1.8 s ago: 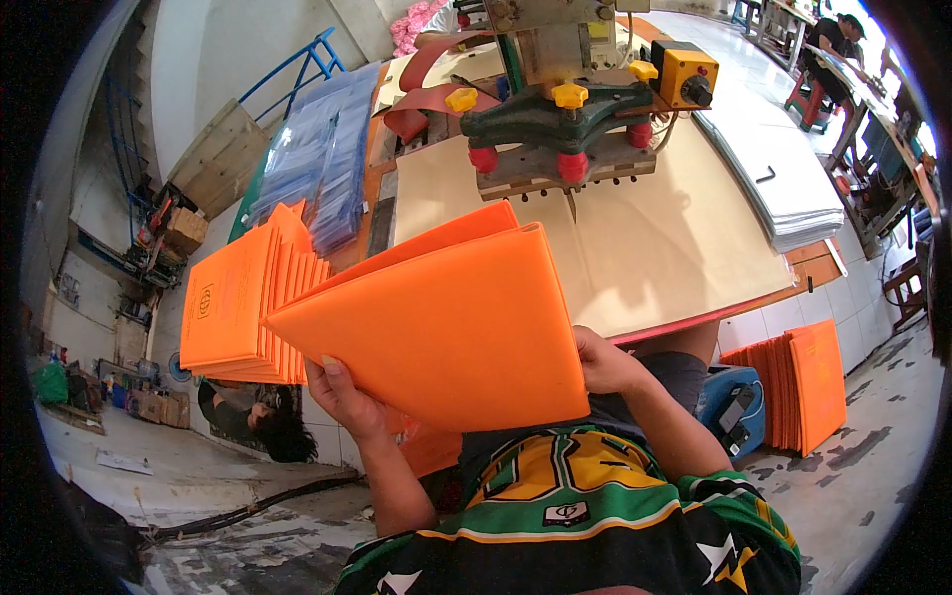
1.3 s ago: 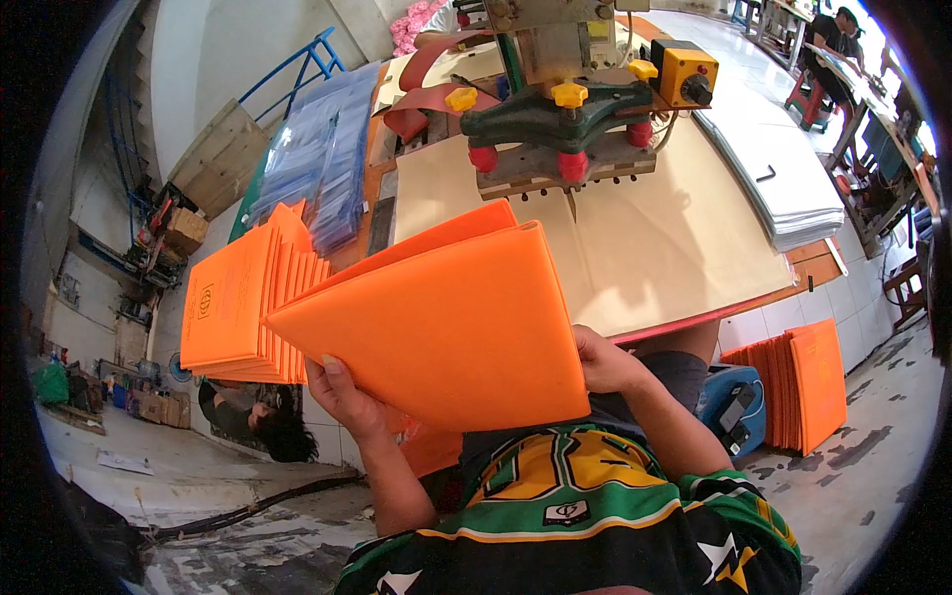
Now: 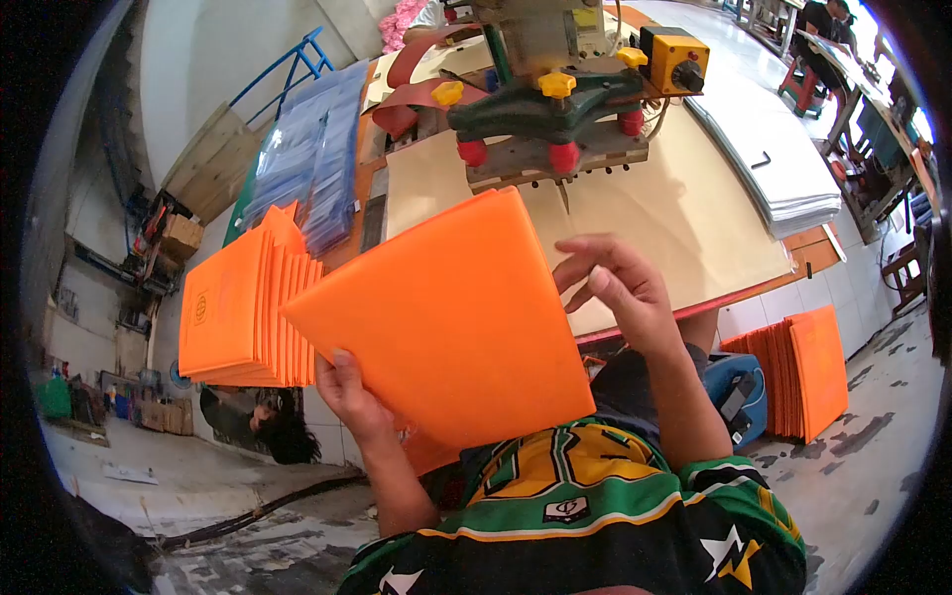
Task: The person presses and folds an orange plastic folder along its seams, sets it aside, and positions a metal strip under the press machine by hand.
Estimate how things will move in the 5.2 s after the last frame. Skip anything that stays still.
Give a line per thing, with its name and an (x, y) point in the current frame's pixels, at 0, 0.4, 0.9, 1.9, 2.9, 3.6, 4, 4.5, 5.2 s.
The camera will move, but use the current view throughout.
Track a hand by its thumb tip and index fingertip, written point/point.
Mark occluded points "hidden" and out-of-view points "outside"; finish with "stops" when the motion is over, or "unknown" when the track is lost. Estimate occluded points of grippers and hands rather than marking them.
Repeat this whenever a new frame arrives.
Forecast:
orange plastic folder: (451, 323) (485, 323) (500, 325) (527, 315) (527, 326) (527, 330) (527, 329) (470, 301) (475, 317)
left hand: (335, 355)/(336, 327) (367, 350)/(366, 321) (382, 352)/(385, 334) (433, 327)/(432, 308) (442, 321)/(446, 299) (457, 327)/(459, 316) (450, 328)/(456, 317) (361, 333)/(378, 304) (363, 328)/(376, 306)
right hand: (588, 274)/(558, 243) (569, 259)/(575, 213) (589, 269)/(598, 232) (599, 264)/(598, 236) (613, 257)/(593, 260) (588, 283)/(581, 259) (592, 290)/(581, 263) (601, 297)/(559, 314) (604, 302)/(555, 303)

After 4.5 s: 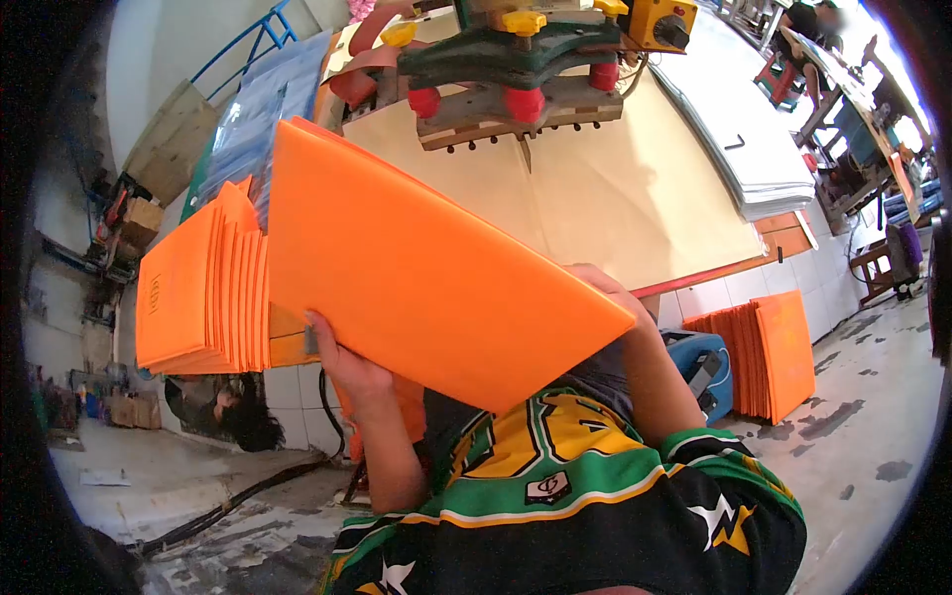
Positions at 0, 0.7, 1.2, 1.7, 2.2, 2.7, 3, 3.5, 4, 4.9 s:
orange plastic folder: (424, 275) (429, 293) (422, 281) (413, 292) (424, 305) (425, 309) (436, 319) (436, 309) (392, 341) (395, 341)
left hand: (310, 312)/(328, 280) (313, 307)/(327, 282) (314, 319)/(312, 290) (298, 330)/(308, 298) (307, 323)/(321, 296) (307, 324)/(323, 297) (324, 315)/(333, 295) (365, 333)/(313, 276) (391, 473)/(390, 333) (248, 427)/(225, 375)
right hand: (565, 271)/(520, 289) (570, 276)/(515, 277) (516, 291)/(532, 257) (549, 281)/(521, 296) (556, 314)/(515, 295) (542, 331)/(503, 297) (526, 347)/(490, 304) (528, 351)/(500, 276) (461, 409)/(436, 255) (576, 340)/(535, 305)

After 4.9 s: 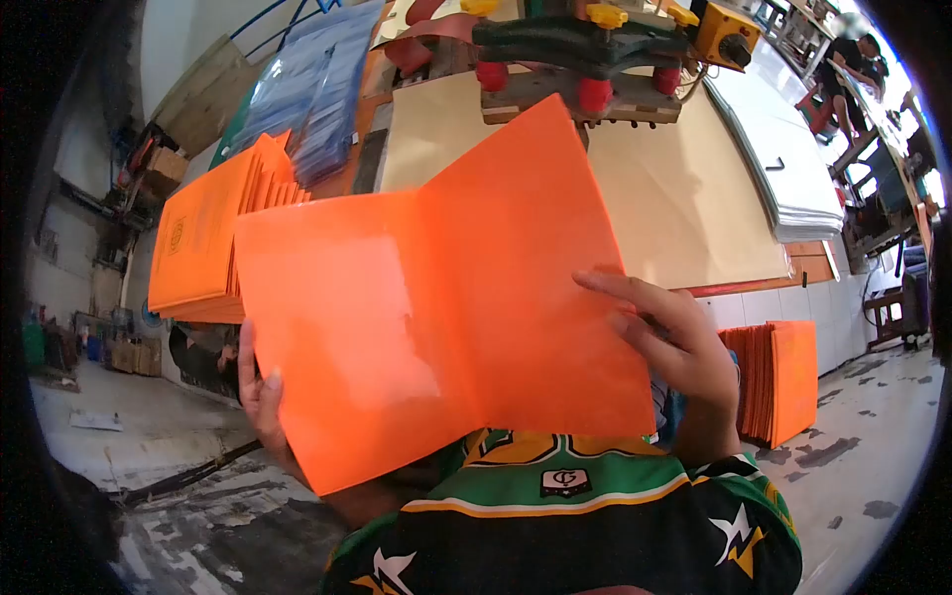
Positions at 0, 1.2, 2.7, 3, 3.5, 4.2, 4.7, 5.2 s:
orange plastic folder: (443, 305) (575, 208) (578, 171) (574, 173) (573, 186) (546, 235) (526, 292) (468, 299)
left hand: (264, 380)/(246, 324) (420, 184)/(420, 165) (432, 133)/(429, 122) (431, 140)/(430, 130) (432, 152)/(429, 145) (407, 232)/(400, 200) (371, 317)/(360, 280) (234, 305)/(240, 276)
right hand: (623, 326)/(588, 286) (711, 187)/(705, 170) (697, 140)/(696, 131) (700, 145)/(693, 132) (700, 163)/(692, 148) (701, 216)/(690, 195) (695, 297)/(687, 262) (632, 327)/(618, 287)

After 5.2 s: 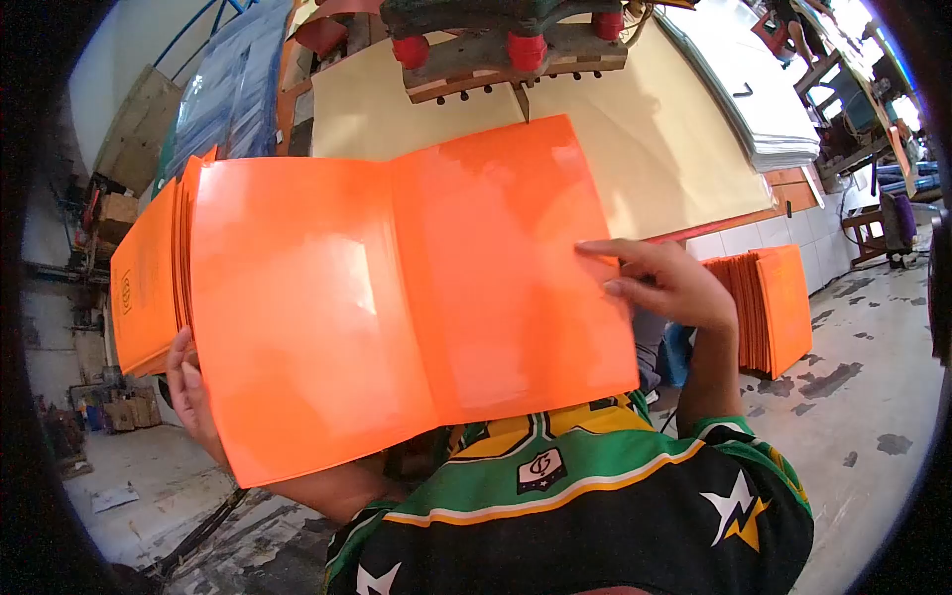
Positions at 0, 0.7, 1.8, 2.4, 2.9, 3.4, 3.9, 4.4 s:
orange plastic folder: (416, 297) (426, 288) (406, 289) (368, 237) (365, 259) (371, 279) (224, 244) (141, 292)
left hand: (183, 361)/(183, 325) (353, 360)/(334, 304) (339, 373)/(343, 347) (332, 361)/(328, 347) (339, 357)/(332, 343) (351, 361)/(340, 341) (218, 396)/(216, 355) (136, 370)/(145, 357)
right hand: (611, 291)/(588, 247) (518, 331)/(488, 303) (502, 365)/(479, 333) (501, 337)/(513, 315) (504, 334)/(505, 309) (518, 329)/(512, 308) (523, 324)/(499, 300) (601, 175)/(586, 171)

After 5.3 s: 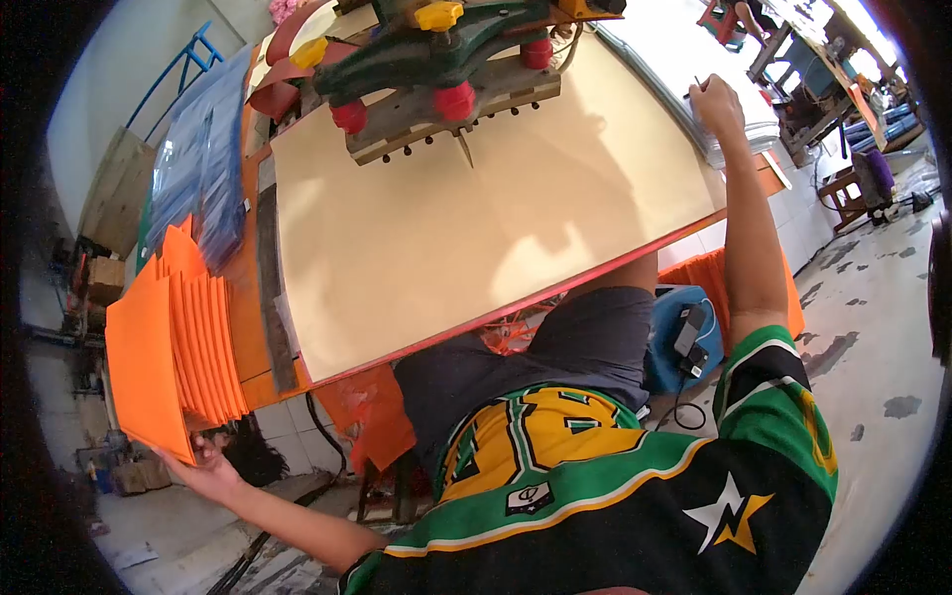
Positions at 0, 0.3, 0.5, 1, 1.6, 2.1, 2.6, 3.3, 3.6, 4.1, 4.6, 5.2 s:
black hex key: (698, 85) (694, 81) (688, 78) (526, 159) (493, 135) (497, 133) (500, 132) (498, 130) (497, 127) (498, 129) (495, 122) (502, 148)
left hand: (158, 452)/(159, 432) (161, 459)/(166, 437) (169, 495)/(171, 481) (416, 210)/(420, 196) (473, 176)/(469, 186) (471, 175)/(466, 182) (479, 177)/(474, 173) (453, 153)/(463, 157) (434, 149)/(458, 148) (454, 131)/(469, 137) stops
right hand: (690, 85)/(705, 92) (692, 85)/(703, 86) (688, 85)/(696, 82) (515, 157)/(515, 162) (496, 130)/(492, 137) (501, 124)/(496, 132) (501, 124)/(496, 128) (498, 128)/(489, 134) (494, 132)/(495, 138) (496, 142)/(497, 142) (496, 123)/(493, 135) (490, 117)/(484, 126)

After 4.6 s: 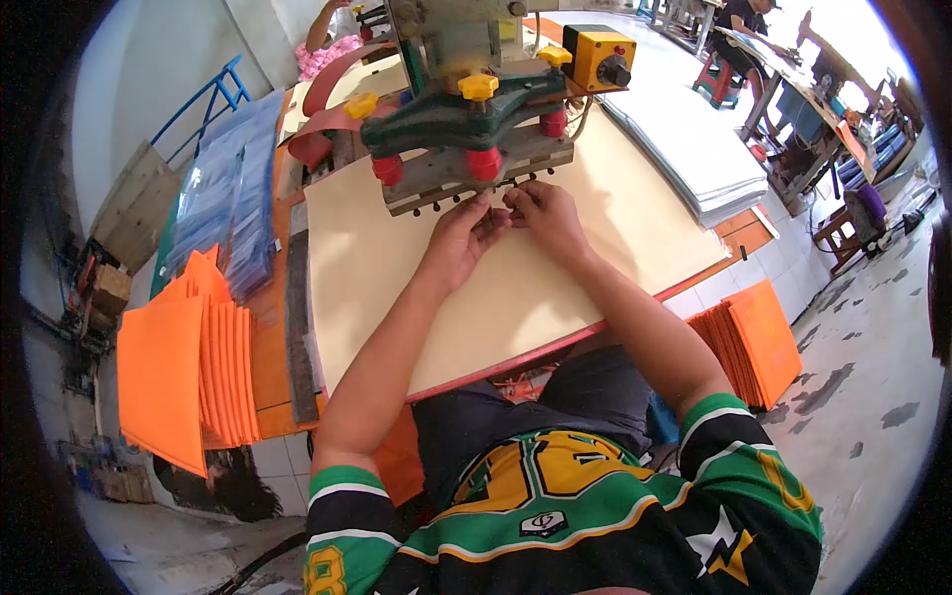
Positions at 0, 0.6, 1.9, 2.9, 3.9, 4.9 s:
black hex key: (515, 190) (519, 215) (512, 207) (531, 238) (565, 258) (563, 254)
small flat metal plate: (492, 211) (491, 211) (497, 206) (468, 244) (268, 328) hidden
left hand: (481, 197)/(491, 199) (486, 197)/(495, 198) (489, 199)/(499, 206) (481, 263)/(476, 247) (289, 334)/(263, 333) (287, 324)/(282, 349)
right hand: (514, 192)/(511, 202) (510, 186)/(504, 193) (505, 184)/(498, 191) (513, 225)/(504, 221) (547, 260)/(542, 248) (550, 261)/(545, 249)

